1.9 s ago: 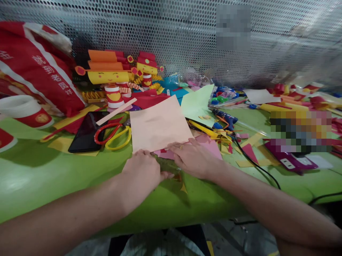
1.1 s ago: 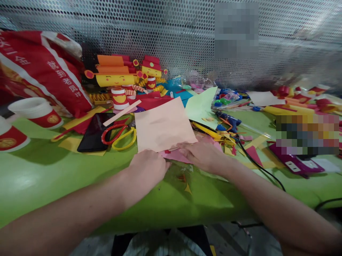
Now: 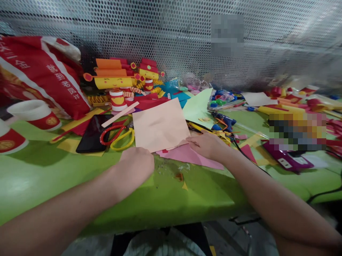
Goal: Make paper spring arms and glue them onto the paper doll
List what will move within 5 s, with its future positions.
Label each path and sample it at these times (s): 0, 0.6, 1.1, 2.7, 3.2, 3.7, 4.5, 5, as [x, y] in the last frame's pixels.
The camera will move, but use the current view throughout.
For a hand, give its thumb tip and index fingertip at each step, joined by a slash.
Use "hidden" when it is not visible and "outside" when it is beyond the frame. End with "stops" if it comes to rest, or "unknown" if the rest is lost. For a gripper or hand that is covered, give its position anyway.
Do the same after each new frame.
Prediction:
peach paper sheet: [161, 127] [161, 126] [161, 127] [160, 125] [162, 121] [151, 126] [148, 129] [149, 128]
yellow utility knife: [202, 129] [193, 125] [197, 127] [210, 116] [206, 122] [193, 125] [195, 135] [197, 139]
left hand: [140, 166]/[144, 172] [172, 158]/[174, 145] [167, 154]/[169, 148] [150, 149]/[156, 148] [150, 136]/[158, 131] [145, 151]/[143, 156] [164, 148]/[172, 143] [167, 153]/[173, 144]
right hand: [189, 143]/[186, 144] [197, 129]/[192, 127] [201, 128]/[201, 128] [207, 118]/[204, 124] [195, 132]/[195, 128] [189, 136]/[188, 130] [202, 139]/[191, 134] [203, 142]/[191, 138]

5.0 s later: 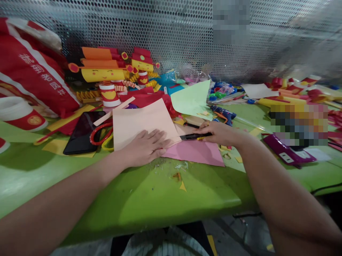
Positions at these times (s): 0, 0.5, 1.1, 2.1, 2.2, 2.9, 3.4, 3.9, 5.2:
peach paper sheet: [143, 126] [143, 126] [144, 126] hidden hidden [140, 126] [143, 124] [146, 122] [149, 122]
yellow utility knife: [194, 137] [194, 138] [190, 141] [189, 138] [188, 138] [185, 139] [182, 141] [184, 137] [181, 140]
right hand: [201, 138]/[189, 135] [201, 142]/[189, 136] [200, 142]/[185, 139] [194, 141]/[184, 139] [192, 141]/[182, 137] [190, 143]/[179, 138] [187, 144]/[177, 138] [189, 140]/[180, 135] [187, 141]/[176, 137]

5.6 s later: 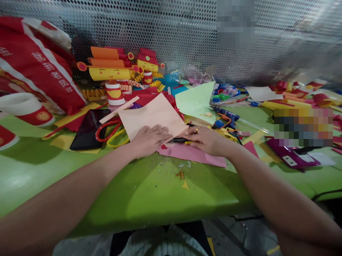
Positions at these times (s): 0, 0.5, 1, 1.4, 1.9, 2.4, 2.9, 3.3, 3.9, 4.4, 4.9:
yellow utility knife: [184, 141] [182, 142] [181, 140] [181, 140] [180, 143] [178, 143] [177, 145] [178, 141] [177, 142] [176, 144] [175, 146]
left hand: [165, 140]/[172, 136] [165, 140]/[172, 136] [168, 134]/[173, 130] [155, 145]/[163, 142] [155, 146]/[164, 141] [152, 145]/[165, 141] [151, 146]/[165, 140] [158, 144]/[168, 136] [158, 150]/[163, 140] [158, 151]/[164, 140] [158, 150]/[164, 142]
right hand: [189, 143]/[178, 138] [187, 144]/[176, 139] [186, 141]/[175, 136] [186, 142]/[176, 136] [185, 144]/[172, 139] [181, 145]/[171, 140] [182, 147]/[170, 141] [182, 144]/[173, 139] [180, 144]/[170, 139] [180, 146]/[169, 140] [180, 148]/[170, 142]

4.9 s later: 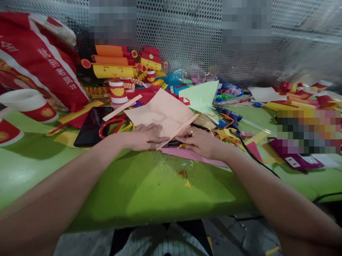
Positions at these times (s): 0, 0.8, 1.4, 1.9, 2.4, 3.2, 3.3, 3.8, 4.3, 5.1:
peach paper strip: [122, 107] [122, 107] [122, 107] [122, 107] [127, 108] [135, 82] [146, 77] [167, 98] [177, 96] [141, 100]
peach paper strip: [178, 132] [179, 135] [178, 141] [177, 128] [180, 103] [159, 127] [162, 117] [197, 85] [199, 107] [201, 109]
left hand: [160, 148]/[166, 141] [160, 148]/[166, 139] [167, 146]/[162, 144] [156, 122]/[156, 125] [124, 114]/[115, 118] [122, 99]/[126, 89] [131, 100]/[133, 90] [157, 121]/[159, 110] [174, 127]/[169, 130] [165, 122]/[161, 123]
right hand: [183, 146]/[173, 140] [182, 149]/[170, 143] [191, 137]/[182, 134] [191, 131]/[186, 132] [194, 124]/[192, 129] [177, 136]/[175, 141] [181, 131]/[179, 135] [192, 105]/[195, 110] [185, 118]/[188, 123] [187, 119]/[187, 121]

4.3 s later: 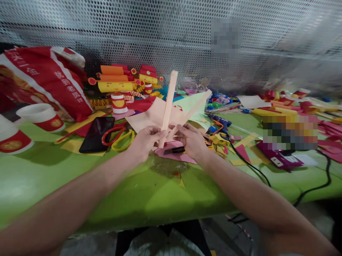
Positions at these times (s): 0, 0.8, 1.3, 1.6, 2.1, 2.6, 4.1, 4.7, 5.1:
peach paper strip: [169, 107] [139, 111] [138, 108] [146, 107] [135, 112] [138, 105] [140, 111] [140, 111] [137, 110]
peach paper strip: [189, 115] [190, 117] [190, 121] [195, 118] [202, 117] [194, 119] [196, 117] [203, 122] [202, 119]
left hand: [168, 133]/[163, 135] [160, 129]/[157, 130] [162, 130]/[160, 130] [165, 136]/[164, 133] [163, 136]/[160, 136] [161, 129]/[157, 139] [164, 136]/[166, 137] stops
right hand: [177, 125]/[180, 129] [179, 126]/[179, 128] [171, 132]/[172, 132] [170, 132]/[172, 132] [171, 132]/[172, 130] [169, 133]/[169, 133] [174, 130]/[174, 132] [169, 136]/[172, 135] [172, 133]/[174, 133]

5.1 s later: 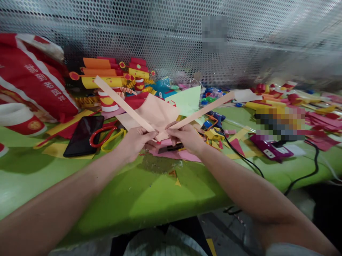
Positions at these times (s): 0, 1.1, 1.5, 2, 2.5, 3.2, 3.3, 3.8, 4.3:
peach paper strip: [127, 108] [121, 107] [117, 106] [107, 105] [95, 106] stops
peach paper strip: [197, 115] [165, 136] stops
blue hot glue gun: [215, 119] [215, 117] [232, 99] [209, 100] [175, 125] [172, 128] stops
left hand: [157, 135]/[158, 136] [149, 129]/[150, 136] [150, 129]/[151, 138] [144, 124]/[146, 131] [136, 118]/[141, 123] [140, 120]/[145, 126] stops
right hand: [166, 131]/[168, 131] [215, 121]/[218, 123] [235, 103]/[230, 109] [195, 108]/[196, 107] [167, 135]/[172, 135] [165, 139]/[170, 137] [165, 139]/[169, 137] [165, 139]/[172, 139] [166, 139]/[174, 139]

